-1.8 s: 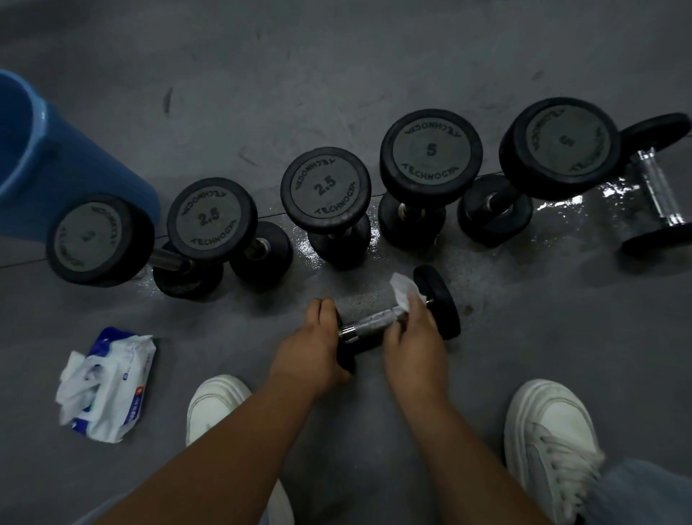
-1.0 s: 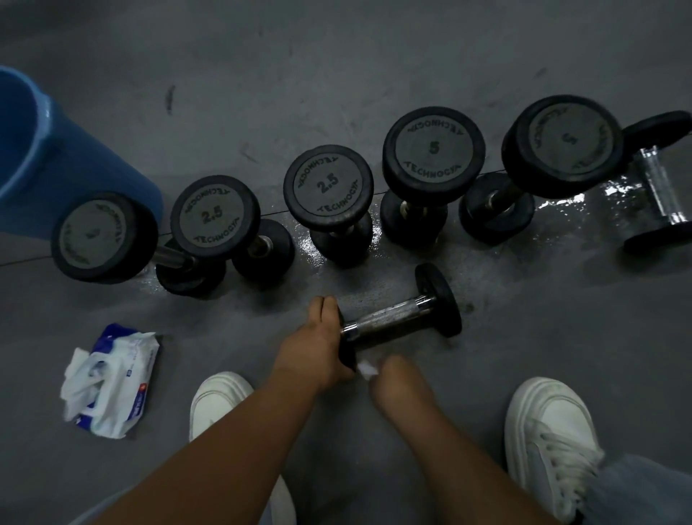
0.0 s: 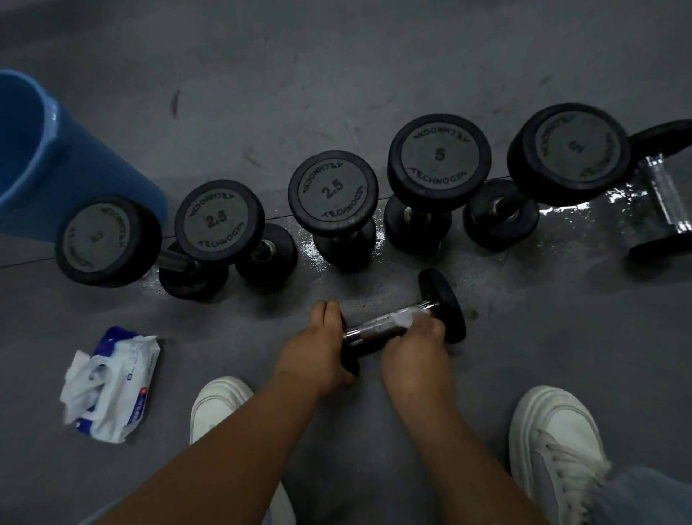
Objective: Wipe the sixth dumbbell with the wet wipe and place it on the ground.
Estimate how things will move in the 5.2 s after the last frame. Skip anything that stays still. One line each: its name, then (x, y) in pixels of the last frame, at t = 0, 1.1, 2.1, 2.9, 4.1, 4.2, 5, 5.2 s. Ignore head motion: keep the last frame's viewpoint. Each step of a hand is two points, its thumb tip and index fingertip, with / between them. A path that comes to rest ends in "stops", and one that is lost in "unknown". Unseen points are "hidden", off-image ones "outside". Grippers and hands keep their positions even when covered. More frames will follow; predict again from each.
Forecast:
small black dumbbell with chrome handle: (390, 323) (399, 340) (423, 403) (429, 403) (413, 381) (407, 373) (387, 338) (385, 331)
white wet wipe: (407, 318) (389, 327) (424, 377) (388, 404) (402, 377) (429, 353) (383, 330) (375, 334)
left hand: (353, 374)/(335, 303) (366, 389)/(336, 322) (383, 513)/(363, 412) (378, 489)/(360, 393) (385, 427)/(348, 364) (372, 395)/(334, 358) (343, 352)/(333, 341) (333, 338)/(324, 333)
right hand: (405, 336)/(412, 310) (394, 330)/(379, 325) (417, 393)/(411, 370) (409, 405)/(396, 384) (410, 378)/(399, 367) (425, 355)/(416, 357) (388, 333)/(381, 318) (386, 341)/(375, 320)

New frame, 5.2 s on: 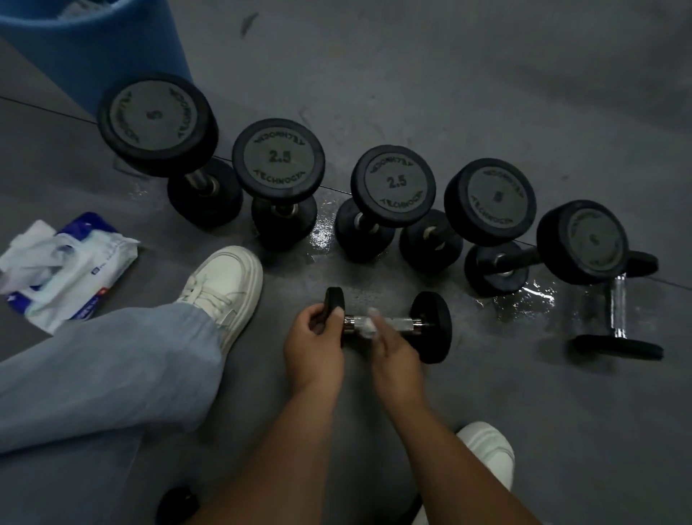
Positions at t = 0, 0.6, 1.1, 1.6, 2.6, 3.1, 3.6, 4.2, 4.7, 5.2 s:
small black dumbbell with chrome handle: (386, 325) (386, 344) (387, 384) (388, 412) (387, 329) (388, 329) (389, 356) (388, 395) (388, 425) (388, 378)
white wet wipe: (368, 325) (360, 340) (392, 370) (394, 392) (387, 327) (399, 324) (384, 342) (400, 387) (378, 405) (394, 368)
left hand: (336, 314)/(328, 306) (332, 322)/(330, 343) (331, 354)/(328, 390) (350, 424)/(338, 417) (346, 337)/(337, 311) (342, 324)/(339, 314) (338, 355)/(338, 354) (340, 388)/(319, 375) (339, 399)/(326, 416) (349, 376)/(330, 365)
right hand: (377, 335)/(371, 313) (364, 340)/(359, 328) (392, 379)/(391, 363) (391, 403)/(379, 393) (383, 337)/(384, 314) (401, 328)/(393, 309) (381, 343)/(372, 349) (395, 385)/(379, 398) (394, 403)/(383, 395) (377, 382)/(371, 360)

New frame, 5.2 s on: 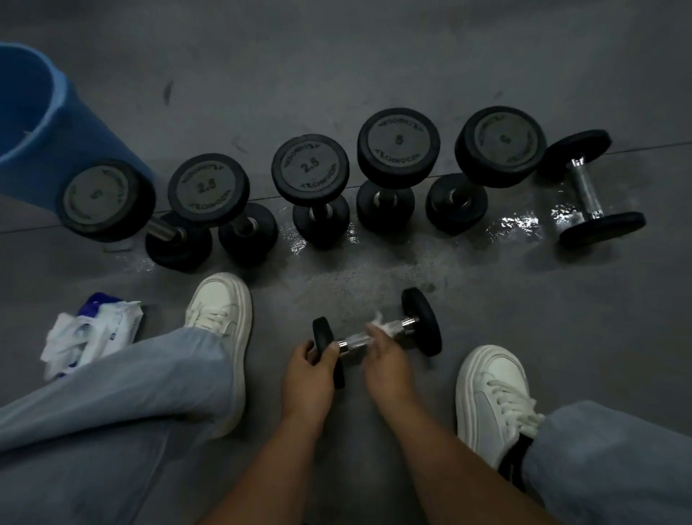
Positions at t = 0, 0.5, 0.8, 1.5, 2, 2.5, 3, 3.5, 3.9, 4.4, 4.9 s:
small black dumbbell with chrome handle: (375, 336) (369, 321) (367, 310) (358, 287) (360, 288) (359, 288) (359, 288) (359, 287) (359, 287) (359, 288) (361, 295)
white wet wipe: (379, 326) (367, 313) (344, 312) (362, 271) (325, 296) (366, 281) (372, 269) (353, 276) (358, 285) (377, 274) (364, 281)
left hand: (336, 345)/(322, 343) (323, 313)/(322, 323) (328, 314)/(318, 312) (322, 303)/(307, 287) (305, 290)/(301, 288) (306, 287)/(304, 288) (306, 287)/(304, 286) (306, 287)/(306, 285) (307, 287)/(305, 284) (307, 290)/(308, 287) (314, 302)/(310, 296)
right hand: (367, 343)/(358, 326) (366, 311)/(363, 306) (354, 313)/(346, 303) (364, 274)/(358, 264) (333, 294)/(327, 286) (363, 290)/(359, 276) (369, 273)/(372, 267) (353, 276)/(350, 279) (353, 292)/(345, 287) (376, 284)/(365, 277) (366, 292)/(355, 286)

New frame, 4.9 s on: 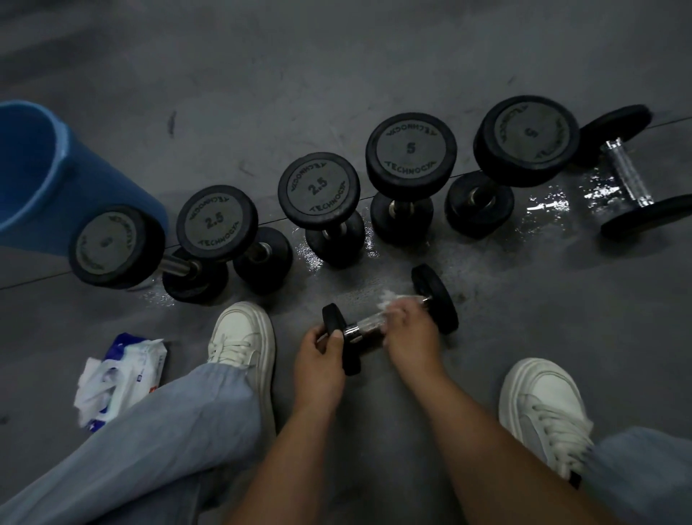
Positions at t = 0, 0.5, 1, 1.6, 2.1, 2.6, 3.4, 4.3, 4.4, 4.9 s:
small black dumbbell with chrome handle: (387, 317) (388, 320) (387, 318) (388, 319) (390, 324) (389, 322) (393, 330) (382, 307) stops
white wet wipe: (388, 302) (380, 321) (393, 294) (376, 319) (399, 306) (375, 311) (392, 323) (375, 299) (386, 293) (387, 288)
left hand: (337, 329)/(333, 322) (339, 336)/(334, 326) (337, 334)/(334, 325) (338, 335)/(335, 326) (343, 346)/(340, 336) (342, 340)/(337, 331) (336, 334)/(344, 342) (341, 321)/(336, 312) (339, 317)/(334, 309) (337, 312)/(335, 307)
right hand: (392, 313)/(380, 308) (377, 337)/(368, 309) (391, 294)/(392, 305) (380, 330)/(372, 308) (406, 322)/(400, 304) (379, 337)/(364, 318) (376, 352)/(363, 322) (384, 313)/(375, 285) (387, 317)/(379, 286) (398, 312)/(395, 282)

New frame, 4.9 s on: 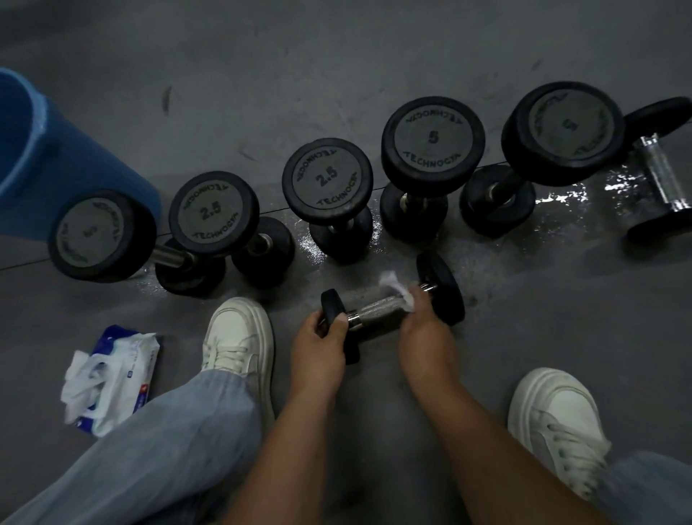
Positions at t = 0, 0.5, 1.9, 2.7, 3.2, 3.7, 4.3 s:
small black dumbbell with chrome handle: (389, 305) (393, 313) (400, 328) stops
white wet wipe: (397, 289) (364, 312) (391, 327) (387, 316) (395, 317) (394, 312) (370, 324)
left hand: (342, 314)/(340, 308) (349, 329)/(347, 321) (354, 344)/(347, 331) (350, 334)/(349, 323) stops
right hand: (407, 314)/(405, 282) (382, 325)/(370, 294) (391, 324)/(388, 305) (376, 331)/(375, 314) (393, 328)/(392, 325) (387, 313)/(394, 315) (370, 338)/(362, 318)

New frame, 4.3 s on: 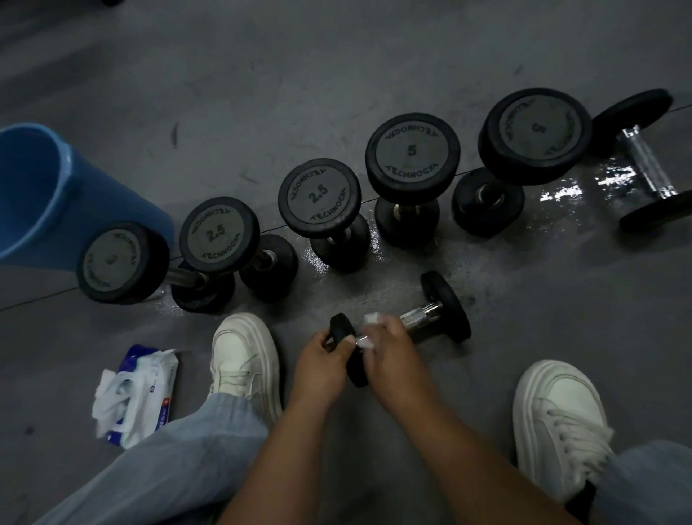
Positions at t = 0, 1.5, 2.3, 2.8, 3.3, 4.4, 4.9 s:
small black dumbbell with chrome handle: (398, 326) (404, 340) (412, 354) (414, 363) stops
white wet wipe: (370, 328) (391, 343) (386, 329) (411, 347) (410, 354) (409, 378) (433, 374)
left hand: (353, 338)/(351, 330) (348, 336)/(377, 351) (367, 368)/(375, 384) (346, 359)/(384, 398) (354, 358)/(380, 381) (356, 343)/(389, 376) (357, 340)/(385, 372)
right hand: (370, 341)/(362, 323) (399, 338)/(393, 336) (391, 332)/(385, 332) (416, 356)/(409, 347) (405, 351)/(399, 349) (409, 377)/(406, 380) (421, 383)/(422, 374)

